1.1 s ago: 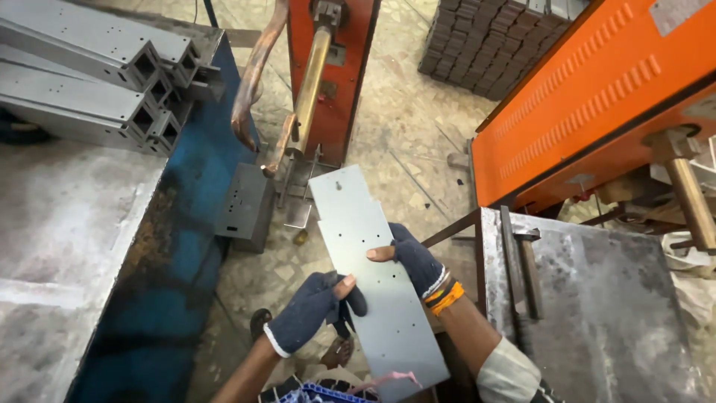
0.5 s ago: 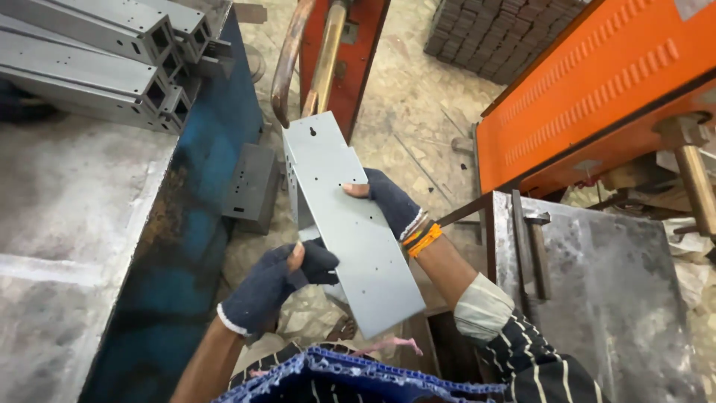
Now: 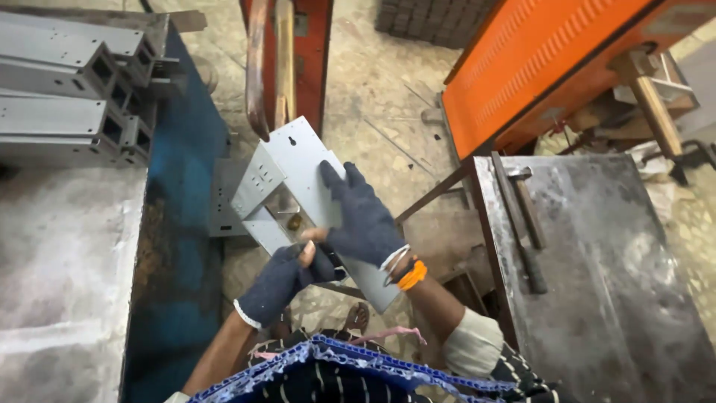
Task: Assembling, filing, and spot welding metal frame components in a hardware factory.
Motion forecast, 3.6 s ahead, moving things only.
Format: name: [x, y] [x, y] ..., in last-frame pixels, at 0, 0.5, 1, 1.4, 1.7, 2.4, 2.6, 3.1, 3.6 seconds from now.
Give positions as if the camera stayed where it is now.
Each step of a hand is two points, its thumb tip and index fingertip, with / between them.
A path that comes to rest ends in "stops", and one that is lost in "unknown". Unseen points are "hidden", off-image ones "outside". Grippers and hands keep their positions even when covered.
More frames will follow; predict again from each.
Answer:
left hand: [311, 245]/[328, 271] [280, 221]/[281, 244] [247, 160]/[255, 148] [257, 154]/[257, 144] [268, 147]/[264, 152] [274, 143]/[263, 153] [276, 143]/[265, 155] [281, 146]/[263, 157] [276, 144]/[257, 110]

